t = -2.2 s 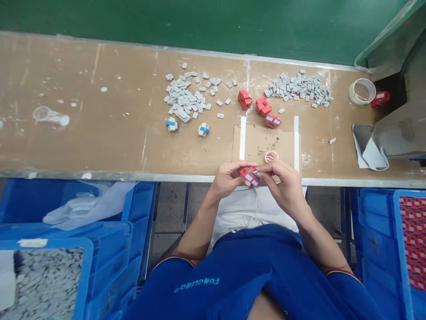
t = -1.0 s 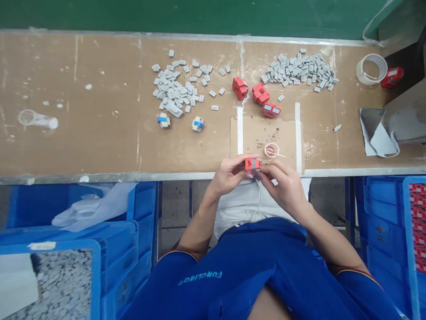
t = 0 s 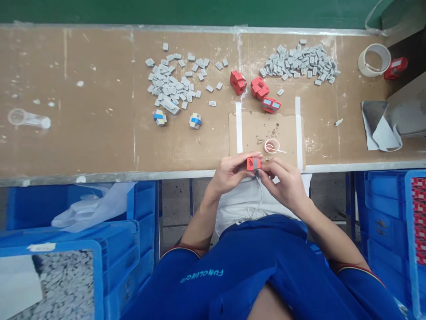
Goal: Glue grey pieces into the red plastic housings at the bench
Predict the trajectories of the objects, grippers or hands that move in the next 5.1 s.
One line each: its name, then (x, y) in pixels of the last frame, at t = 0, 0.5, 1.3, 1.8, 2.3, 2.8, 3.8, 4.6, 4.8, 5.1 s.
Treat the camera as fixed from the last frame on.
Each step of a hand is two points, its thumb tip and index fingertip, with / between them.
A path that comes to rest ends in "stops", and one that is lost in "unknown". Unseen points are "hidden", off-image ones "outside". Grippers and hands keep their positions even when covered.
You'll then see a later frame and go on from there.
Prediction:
red plastic housing: (254, 164) (254, 165) (336, 183) hidden hidden hidden hidden hidden hidden hidden
red plastic housing: (271, 105) (271, 105) (271, 105) (258, 99) (239, 137) (243, 160) (250, 160) stops
thin white glue stick: (279, 150) (279, 150) (279, 150) (279, 150) (279, 150) (279, 144) (264, 155) (276, 148) stops
left hand: (257, 174)/(261, 155) (257, 175)/(262, 158) (259, 126)/(262, 113) (267, 108)/(260, 101) (253, 145)/(248, 120) (245, 169)/(243, 152) (256, 165)/(254, 154) stops
right hand: (261, 171)/(259, 176) (261, 172)/(261, 179) (345, 193)/(345, 201) outside (389, 165)/(386, 164) (282, 145)/(277, 146) (268, 157)/(268, 159) (276, 147)/(274, 141) (302, 92)/(294, 92) (296, 74)/(292, 78)

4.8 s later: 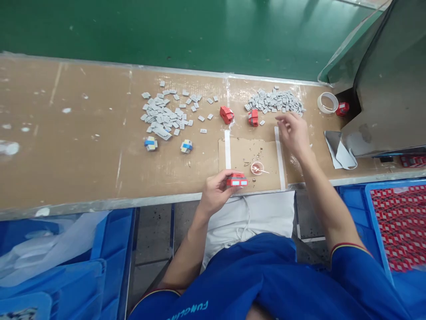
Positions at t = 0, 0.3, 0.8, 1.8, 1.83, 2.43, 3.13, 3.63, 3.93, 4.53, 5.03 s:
red plastic housing: (237, 180) (237, 181) (238, 191) (242, 197) (242, 194) (242, 188) (241, 185) (398, 176) hidden hidden hidden
red plastic housing: (226, 115) (226, 115) (226, 115) (226, 115) (226, 115) (226, 115) (226, 115) (225, 126) (223, 136) (234, 180) (236, 180)
left hand: (244, 187)/(241, 176) (244, 189)/(242, 177) (242, 197)/(244, 178) (244, 201)/(248, 188) (245, 202)/(248, 185) (246, 196)/(248, 180) (245, 203)/(247, 181) unknown
right hand: (278, 125)/(273, 124) (273, 110)/(271, 112) (251, 195)/(250, 199) (249, 195)/(248, 200) (250, 194)/(249, 198) (247, 191)/(247, 197) (250, 195)/(252, 202) (395, 182)/(392, 185) (400, 159)/(403, 163) (271, 180)/(269, 169) (266, 166)/(267, 168)

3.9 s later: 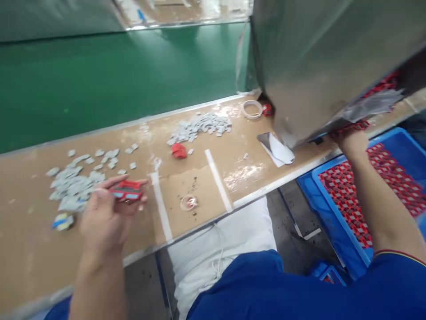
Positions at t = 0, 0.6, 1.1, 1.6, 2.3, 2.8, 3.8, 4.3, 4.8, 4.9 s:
red plastic housing: (128, 190) (159, 229) (161, 229) (171, 225) (171, 226) (164, 229) (149, 230) (152, 235) stops
thin white glue stick: (193, 205) (193, 205) (188, 201) (181, 214) (170, 224) (182, 204) stops
small grey plastic piece: hidden hidden hidden hidden hidden hidden (178, 197) (157, 230) stops
left hand: (115, 180)/(131, 178) (166, 236)/(163, 218) (168, 235)/(170, 215) (178, 230)/(177, 216) (178, 230)/(177, 219) (171, 232)/(169, 213) (155, 239)/(158, 211) (161, 243)/(164, 218) (166, 235)/(169, 218) (166, 236)/(169, 219)
right hand: (338, 134)/(345, 136) (202, 212)/(198, 201) (186, 202)/(193, 202) (179, 214)/(189, 213) (173, 224)/(173, 229) (181, 205)/(183, 197) (173, 193)/(175, 194) (160, 228)/(156, 231) (165, 232)/(158, 238) (167, 235)/(155, 239)

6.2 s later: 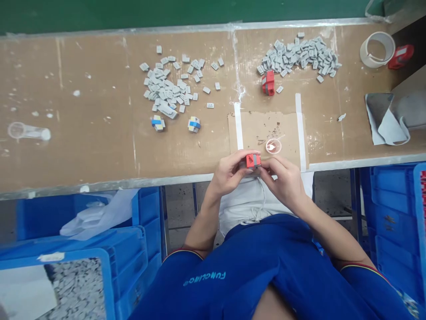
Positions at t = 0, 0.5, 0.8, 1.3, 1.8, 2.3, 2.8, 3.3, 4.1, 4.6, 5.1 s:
red plastic housing: (254, 160) (250, 169) (266, 185) outside hidden hidden hidden hidden hidden hidden hidden
red plastic housing: (268, 83) (268, 83) (268, 83) (272, 82) (264, 82) (235, 140) (243, 149) (245, 149) (254, 156) stops
thin white glue stick: (277, 140) hidden hidden hidden hidden hidden (273, 142) (276, 138) (280, 149) (265, 151) (279, 152)
left hand: (253, 169)/(260, 154) (251, 179)/(258, 162) (271, 198)/(279, 175) (276, 89)/(275, 77) (278, 95)/(270, 72) (225, 109)/(244, 130) (254, 154)/(249, 139) (256, 154)/(248, 141) (260, 164)/(256, 151) (260, 163)/(256, 152) (256, 161)/(257, 146)
right hand: (261, 166)/(259, 171) (260, 178)/(257, 180) (281, 194)/(278, 199) outside outside (316, 159)/(312, 155) (275, 143)/(272, 141) (275, 137)/(272, 137) (284, 148)/(285, 148) (273, 151)/(271, 152) (289, 118)/(281, 109)

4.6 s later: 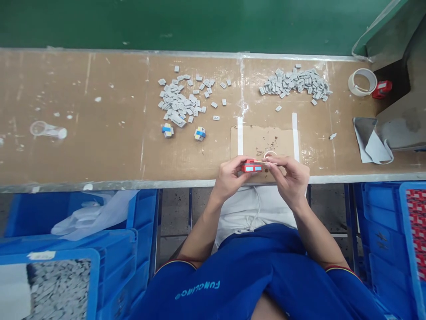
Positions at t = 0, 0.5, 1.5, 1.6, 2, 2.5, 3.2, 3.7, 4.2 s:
red plastic housing: (252, 166) (253, 165) (250, 169) (251, 171) (248, 179) (251, 180) (251, 187) (252, 183) (253, 177)
thin white glue stick: (263, 162) (275, 164) stops
small grey plastic piece: (278, 108) (278, 108) (294, 116) (294, 119) (261, 180) (258, 177) (257, 187) (257, 184) hidden
left hand: (258, 173)/(255, 162) (254, 171)/(256, 157) (254, 175)/(256, 158) (253, 177)/(255, 159) (251, 184)/(254, 166) (254, 186)/(256, 169) (253, 189)/(258, 177) (255, 185)/(260, 176) (256, 188)/(262, 169)
right hand: (270, 163)/(268, 163) (285, 134)/(279, 126) (297, 125)/(289, 128) (297, 123)/(290, 122) (266, 177)/(262, 180) (261, 177)/(257, 180) (262, 188)/(256, 188) (263, 184)/(259, 189) (260, 183)/(258, 189)

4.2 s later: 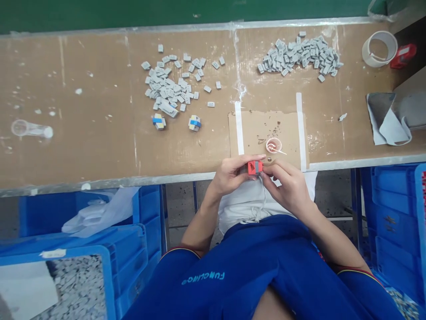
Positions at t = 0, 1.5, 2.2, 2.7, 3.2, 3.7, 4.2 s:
red plastic housing: (255, 167) (252, 169) (301, 199) hidden outside hidden hidden
left hand: (259, 178)/(264, 158) (253, 177)/(261, 164) (301, 216)/(309, 186) unknown
right hand: (263, 173)/(262, 179) (260, 176)/(258, 183) (311, 214)/(306, 230) unknown

